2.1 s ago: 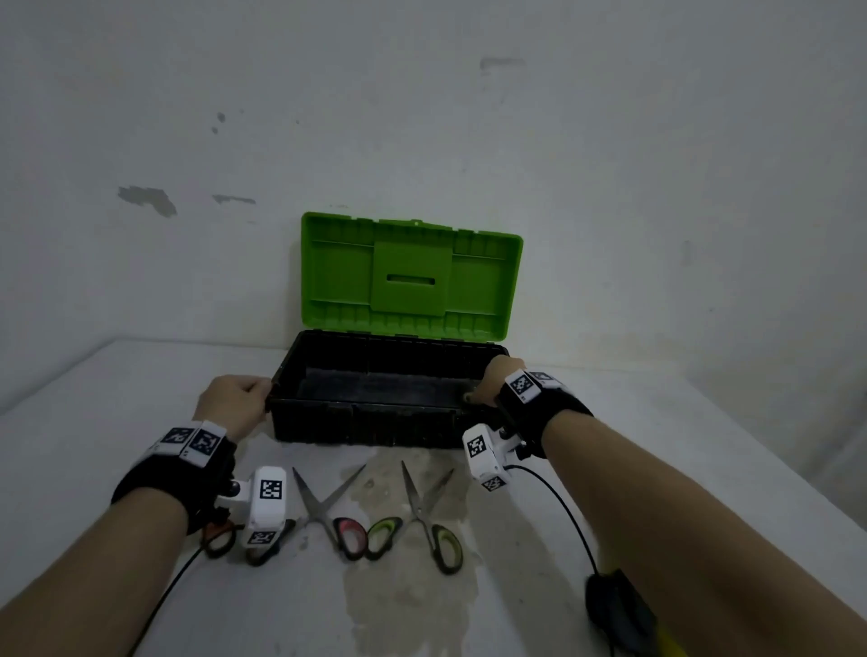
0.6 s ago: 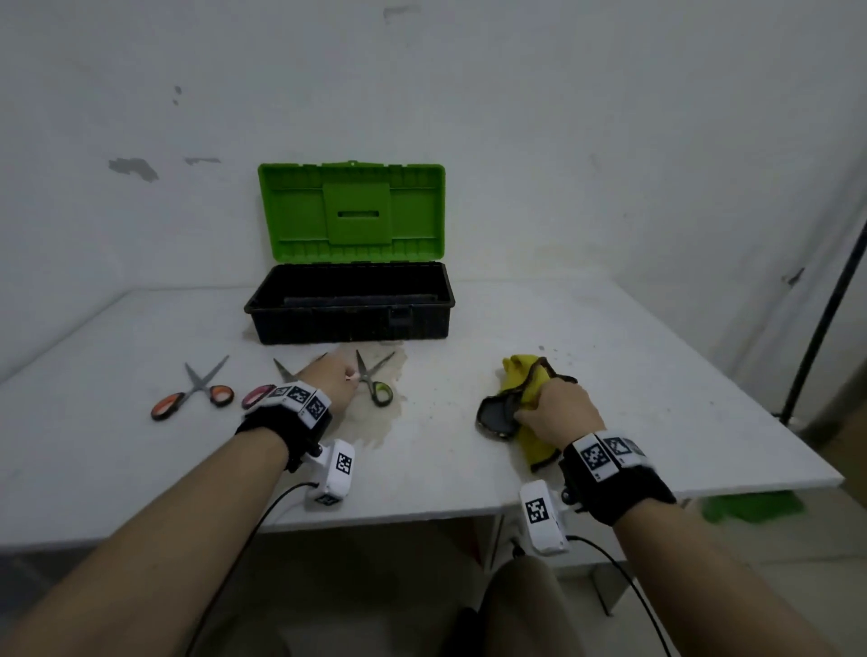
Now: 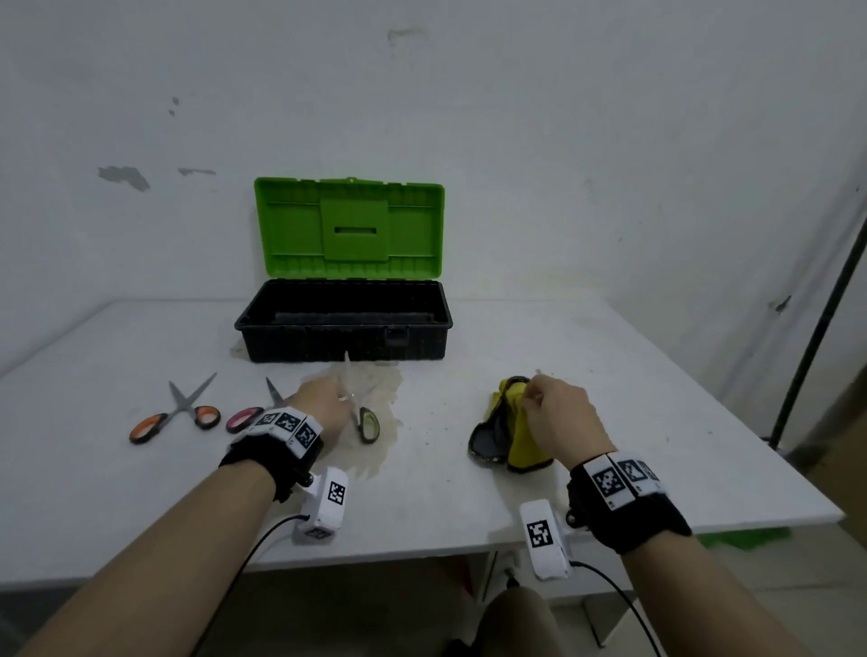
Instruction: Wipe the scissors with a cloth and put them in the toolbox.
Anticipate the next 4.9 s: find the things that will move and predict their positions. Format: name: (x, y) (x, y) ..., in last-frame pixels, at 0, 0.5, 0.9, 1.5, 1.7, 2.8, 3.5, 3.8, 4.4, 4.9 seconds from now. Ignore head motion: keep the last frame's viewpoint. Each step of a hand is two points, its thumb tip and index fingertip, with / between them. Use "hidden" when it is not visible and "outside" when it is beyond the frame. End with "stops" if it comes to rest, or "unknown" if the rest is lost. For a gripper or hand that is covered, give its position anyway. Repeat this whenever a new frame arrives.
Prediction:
green-handled scissors: (355, 406) (407, 412) (413, 415) (412, 417) (414, 418) (421, 417) (429, 419) (428, 413) (426, 399) (424, 399)
yellow and black cloth: (511, 427) (468, 440) (461, 447) (457, 452) (468, 428) (490, 457) (471, 479) (478, 475) (487, 459) (485, 457)
left hand: (347, 401)/(344, 409) (404, 409)/(405, 424) (410, 414)/(408, 429) (408, 418)/(408, 432) (412, 417)/(412, 433) (424, 412)/(423, 431) (430, 413)/(428, 430) (431, 411)/(426, 428) (428, 396)/(424, 413) (427, 396)/(423, 414)
right hand: (532, 397)/(526, 399) (489, 398)/(480, 401) (490, 402)/(469, 394) (463, 409)/(467, 406) (492, 373)/(476, 380) (473, 368)/(472, 359) (431, 406)/(429, 400) (442, 396)/(441, 392) (453, 382)/(453, 370) (454, 376)/(453, 367)

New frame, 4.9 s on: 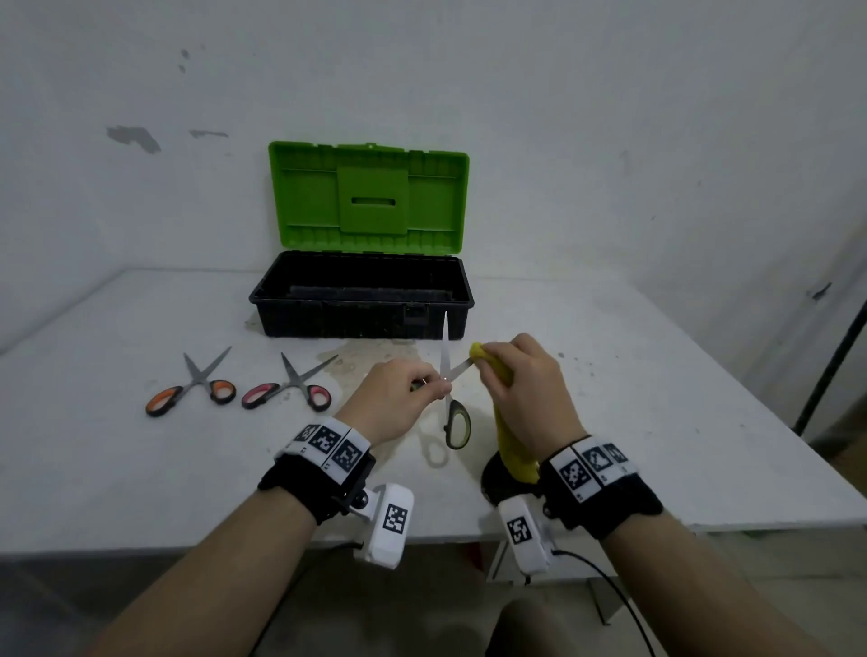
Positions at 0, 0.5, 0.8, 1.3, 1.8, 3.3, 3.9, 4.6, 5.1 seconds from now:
green-handled scissors: (446, 382) (443, 390) (451, 386) (443, 381) (425, 388) (418, 387) (410, 383) (412, 385) (421, 388)
yellow and black cloth: (508, 444) (514, 444) (510, 452) (501, 460) (490, 470) (494, 481) (481, 486) (486, 485) (529, 430)
left hand: (449, 380)/(445, 398) (444, 388)/(436, 402) (438, 390)/(450, 387) (441, 363)/(441, 365) (434, 382)/(439, 377) (421, 376)/(427, 378) (424, 375)/(434, 380) (425, 377)/(433, 382) (419, 376)/(423, 381)
right hand: (479, 360)/(478, 350) (484, 356)/(482, 356) (479, 367)/(476, 363) (471, 379)/(470, 373) (454, 391)/(451, 383) (448, 381)/(450, 369) (432, 393)/(433, 382) (438, 389)/(438, 378) (514, 334)/(513, 332)

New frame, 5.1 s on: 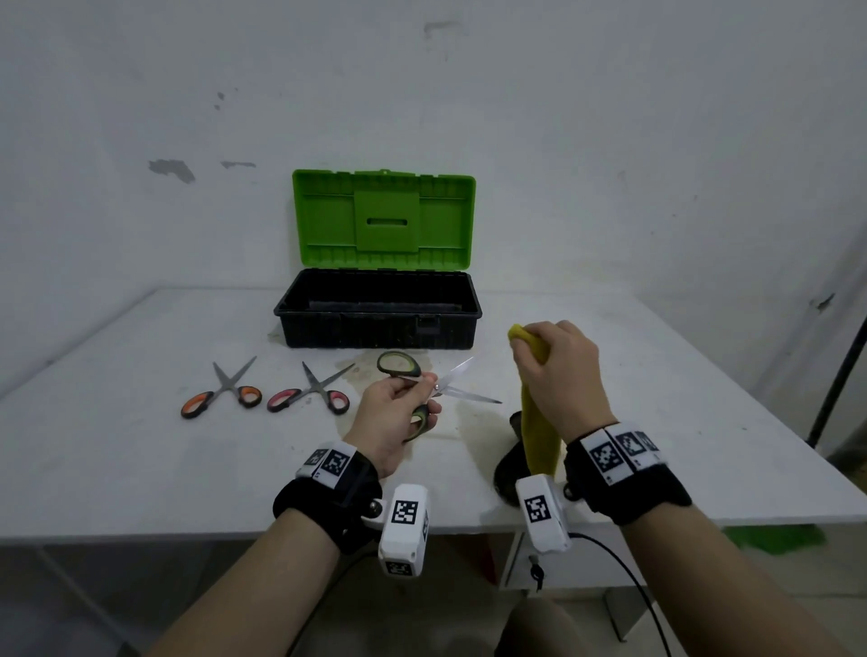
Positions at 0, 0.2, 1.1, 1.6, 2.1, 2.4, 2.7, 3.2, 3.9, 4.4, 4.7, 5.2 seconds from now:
green-handled scissors: (433, 389) (434, 390) (427, 400) (429, 394) (420, 397) (429, 391) (429, 390) (428, 380) (434, 396) (450, 407) (443, 409) (442, 409)
yellow and black cloth: (534, 425) (517, 448) (503, 489) (509, 474) (490, 488) (496, 484) (497, 484) (505, 471) (511, 470) (501, 486) (519, 454) (519, 455)
left hand: (431, 377)/(435, 382) (416, 364)/(430, 375) (408, 367)/(425, 385) (412, 372)/(426, 383) (416, 379)/(428, 383) (410, 367)/(426, 371) (413, 362)/(431, 372) (419, 382)/(442, 373) (432, 391)/(433, 389) (444, 402)/(447, 402) (439, 407)/(439, 406) (437, 406)/(438, 404)
right hand: (518, 337)/(518, 336) (487, 364)/(486, 353) (451, 405)/(448, 400) (456, 387)/(455, 382) (434, 402)/(435, 401) (446, 398)/(442, 394) (444, 397)/(440, 395) (461, 393)/(455, 386) (471, 403)/(465, 385) (451, 407)/(448, 394) (492, 364)/(491, 354) (485, 371)/(485, 359)

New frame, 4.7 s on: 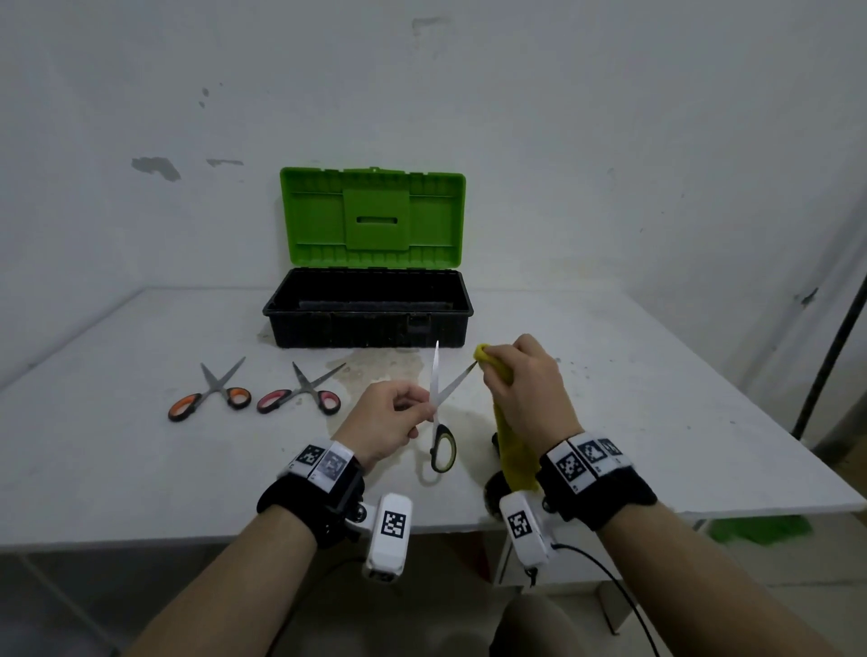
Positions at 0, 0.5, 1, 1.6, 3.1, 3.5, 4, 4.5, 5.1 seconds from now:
green-handled scissors: (435, 408) (434, 408) (434, 407) (439, 401) (437, 404) (436, 406) (443, 387) (427, 383) (420, 376)
yellow and black cloth: (511, 451) (511, 453) (508, 454) (495, 469) (500, 456) (506, 459) (499, 467) (491, 474) (491, 463)
left hand: (430, 406)/(430, 405) (429, 405)/(430, 403) (430, 403)/(432, 402) (434, 395)/(436, 398) (430, 400)/(431, 402) (432, 414)/(435, 400) (431, 389)/(431, 377) (424, 371)/(433, 375) (437, 375)/(436, 376)
right hand: (483, 362)/(482, 352) (477, 369)/(476, 357) (472, 368)/(472, 357) (453, 388)/(449, 375) (464, 373)/(465, 365) (470, 375)/(471, 367) (460, 389)/(457, 378) (447, 401)/(442, 388) (454, 373)/(457, 367)

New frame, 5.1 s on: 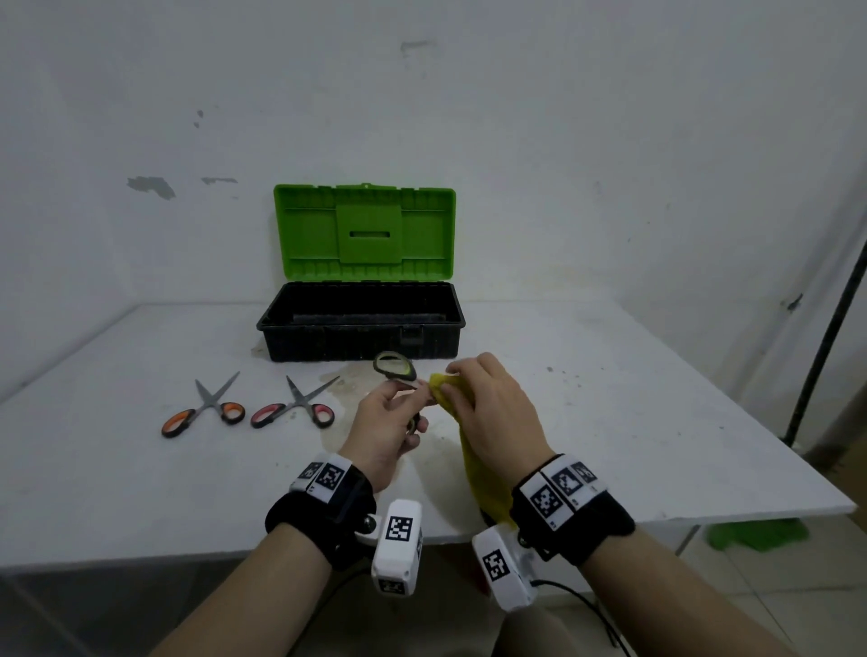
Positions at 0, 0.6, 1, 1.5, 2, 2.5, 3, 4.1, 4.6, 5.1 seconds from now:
green-handled scissors: (412, 387) (426, 399) (420, 394) (418, 395) (420, 397) (426, 399) (419, 399) (412, 403) (417, 405) (418, 398)
left hand: (428, 386)/(427, 388) (427, 396)/(425, 393) (429, 392)/(427, 389) (426, 391)/(424, 390) (428, 391)/(427, 390) (427, 394)/(428, 394) (414, 389)/(433, 392) (433, 425)/(440, 409) (424, 412)/(428, 397) (412, 387)/(432, 390)
right hand: (445, 384)/(447, 378) (460, 376)/(456, 378) (447, 392)/(443, 395) (445, 390)/(444, 396) (452, 383)/(450, 391) (464, 373)/(465, 383) (441, 385)/(440, 395) (426, 409)/(425, 412) (442, 395)/(440, 400) (436, 386)/(437, 396)

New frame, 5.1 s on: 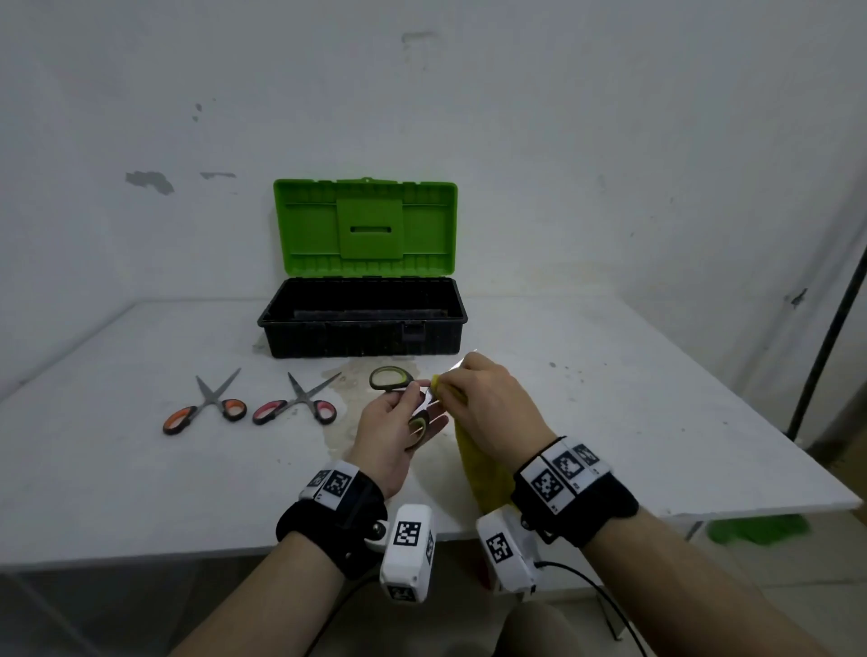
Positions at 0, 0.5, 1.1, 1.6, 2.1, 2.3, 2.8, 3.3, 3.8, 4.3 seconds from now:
green-handled scissors: (421, 394) (412, 390) (406, 371) (429, 357) (449, 343) (442, 344) (421, 304) (425, 260) (394, 299) hidden
yellow and black cloth: (484, 470) (488, 478) (516, 451) (517, 421) (517, 421) (517, 421) (517, 421) (517, 421) (517, 421) hidden
left hand: (415, 384)/(435, 387) (402, 386)/(417, 385) (392, 368)/(409, 369) (416, 358)/(431, 357) (419, 365)/(423, 364) (428, 378)/(429, 379) (415, 347)/(411, 347) (287, 294)/(274, 290) (265, 320)/(265, 316) (269, 322)/(266, 319)
right hand: (439, 383)/(440, 392) (455, 392)/(461, 406) (467, 390)/(472, 378) (426, 386)/(422, 394) (455, 366)/(454, 370) (445, 363)/(444, 367) (411, 330)/(425, 350) (417, 272)/(437, 289) (388, 308)/(408, 307) (391, 329)/(413, 323)

